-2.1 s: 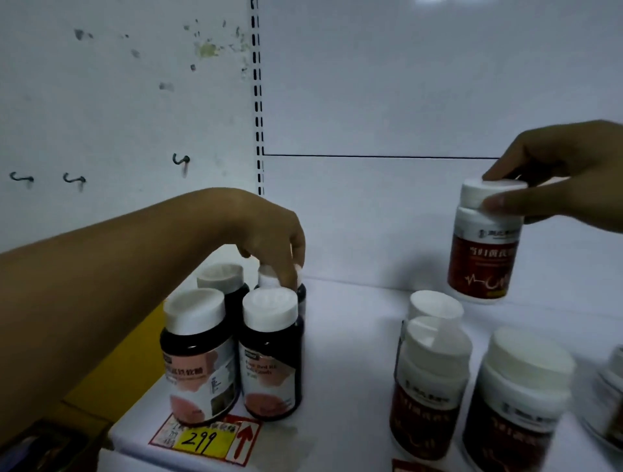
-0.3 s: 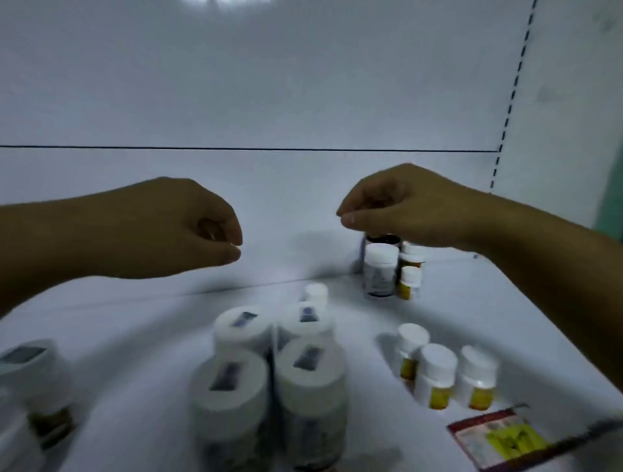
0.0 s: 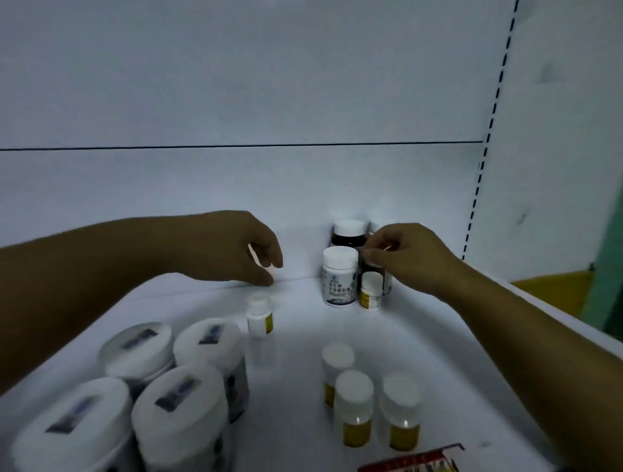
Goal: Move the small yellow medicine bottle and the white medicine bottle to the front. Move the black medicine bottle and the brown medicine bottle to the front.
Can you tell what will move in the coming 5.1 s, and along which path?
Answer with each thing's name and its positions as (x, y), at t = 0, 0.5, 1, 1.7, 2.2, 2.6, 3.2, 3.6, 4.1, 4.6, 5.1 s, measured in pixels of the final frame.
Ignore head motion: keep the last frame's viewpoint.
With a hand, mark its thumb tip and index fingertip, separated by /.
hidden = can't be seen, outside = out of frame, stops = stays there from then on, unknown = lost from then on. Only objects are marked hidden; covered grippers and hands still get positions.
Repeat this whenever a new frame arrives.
small yellow-label bottle: (259, 315) (293, 315) (340, 338) stops
small yellow-label bottle: (371, 290) (370, 292) (372, 367) (376, 363) stops
white medicine bottle: (340, 275) (340, 275) (340, 275) (340, 278) (193, 288) (166, 315) hidden hidden hidden (157, 316) (157, 316)
white bottle with orange and green label: (378, 261) (378, 261) (378, 261) (382, 270) (324, 256) (201, 251) outside outside outside outside outside
black bottle with pink label: (349, 236) (349, 236) (349, 236) (349, 236) (349, 236) (349, 236) (349, 236) (349, 236) (349, 236) (348, 245) (348, 255)
left hand: (274, 282)/(281, 272) (293, 308)/(298, 294) (348, 325)/(362, 311) (346, 265)/(337, 252) (195, 273)/(199, 249) (170, 305)/(179, 288) outside outside outside (93, 239)/(123, 209) (351, 236)/(353, 215)
right hand: (364, 250)/(363, 254) (364, 281)/(371, 274) (382, 367)/(369, 347) (380, 257)/(389, 247) (323, 233)/(325, 210) (211, 226)/(195, 200) outside outside outside (93, 285)/(102, 281) (385, 225)/(377, 214)

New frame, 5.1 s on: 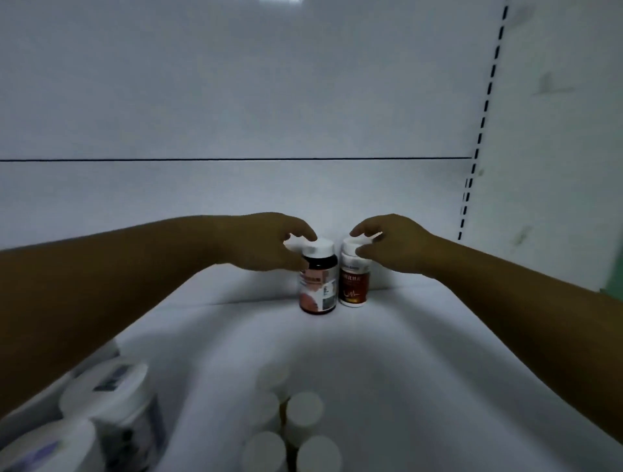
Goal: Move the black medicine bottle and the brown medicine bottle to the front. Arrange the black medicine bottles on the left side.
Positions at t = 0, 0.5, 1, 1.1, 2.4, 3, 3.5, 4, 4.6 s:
black bottle with pink label: (318, 276) (292, 267) outside outside outside outside outside outside outside
white bottle with red-brown label: (354, 273) (333, 265) outside outside outside outside stops
left hand: (310, 260)/(318, 236) (300, 233)/(293, 225) outside outside outside outside unknown
right hand: (354, 248)/(349, 234) (311, 244)/(321, 230) outside outside outside outside outside outside outside

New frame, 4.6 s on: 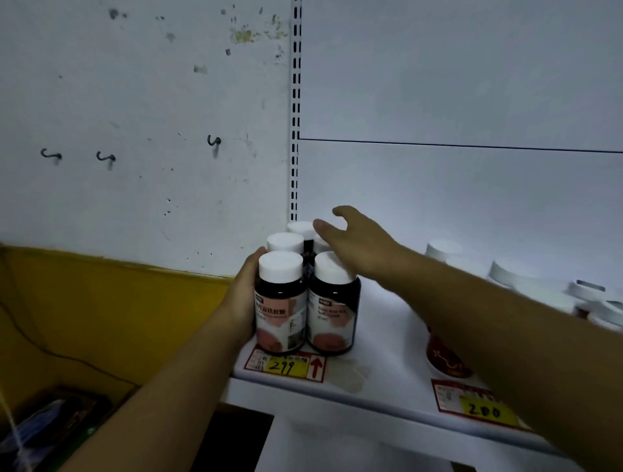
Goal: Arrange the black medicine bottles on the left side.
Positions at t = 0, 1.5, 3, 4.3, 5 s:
left hand: (266, 244)/(301, 257) (263, 253)/(276, 235) (267, 247)/(301, 254) (266, 247)/(300, 255) (272, 243)/(308, 257)
right hand: (314, 217)/(329, 205) (350, 266)/(335, 254) (353, 265)/(333, 254) (361, 247)/(324, 255) (289, 211)/(300, 210)

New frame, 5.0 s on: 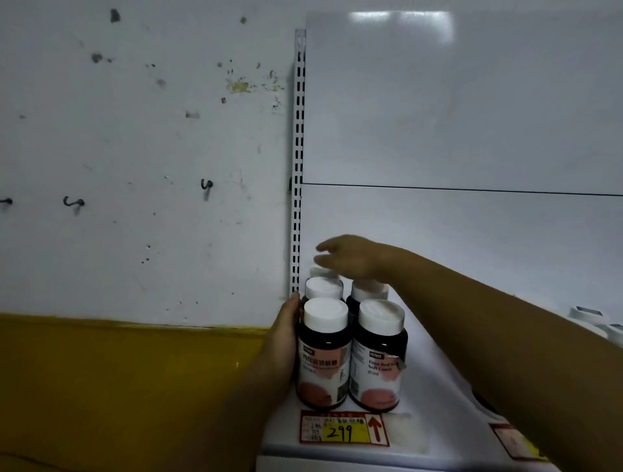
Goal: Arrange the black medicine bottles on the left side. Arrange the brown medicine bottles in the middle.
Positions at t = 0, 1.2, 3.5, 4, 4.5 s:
black bottle with pink label: (324, 273) (338, 276) (338, 276) (338, 276) hidden
white bottle with red-brown label: (456, 310) (456, 310) (458, 291) (471, 289) (471, 289)
left hand: (300, 293)/(337, 304) (467, 274)/(463, 252) unknown
right hand: (314, 258)/(318, 255) (482, 244)/(466, 231) (449, 279)/(438, 286) unknown

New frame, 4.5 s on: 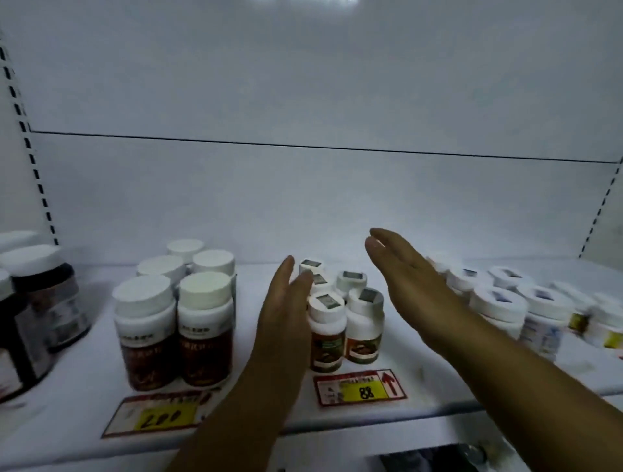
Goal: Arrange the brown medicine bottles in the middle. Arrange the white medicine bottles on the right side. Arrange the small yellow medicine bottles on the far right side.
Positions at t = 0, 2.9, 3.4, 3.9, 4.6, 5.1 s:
right hand: (371, 233)/(365, 218) (444, 246)/(434, 250) (536, 222)/(510, 218) outside/(608, 274) outside outside

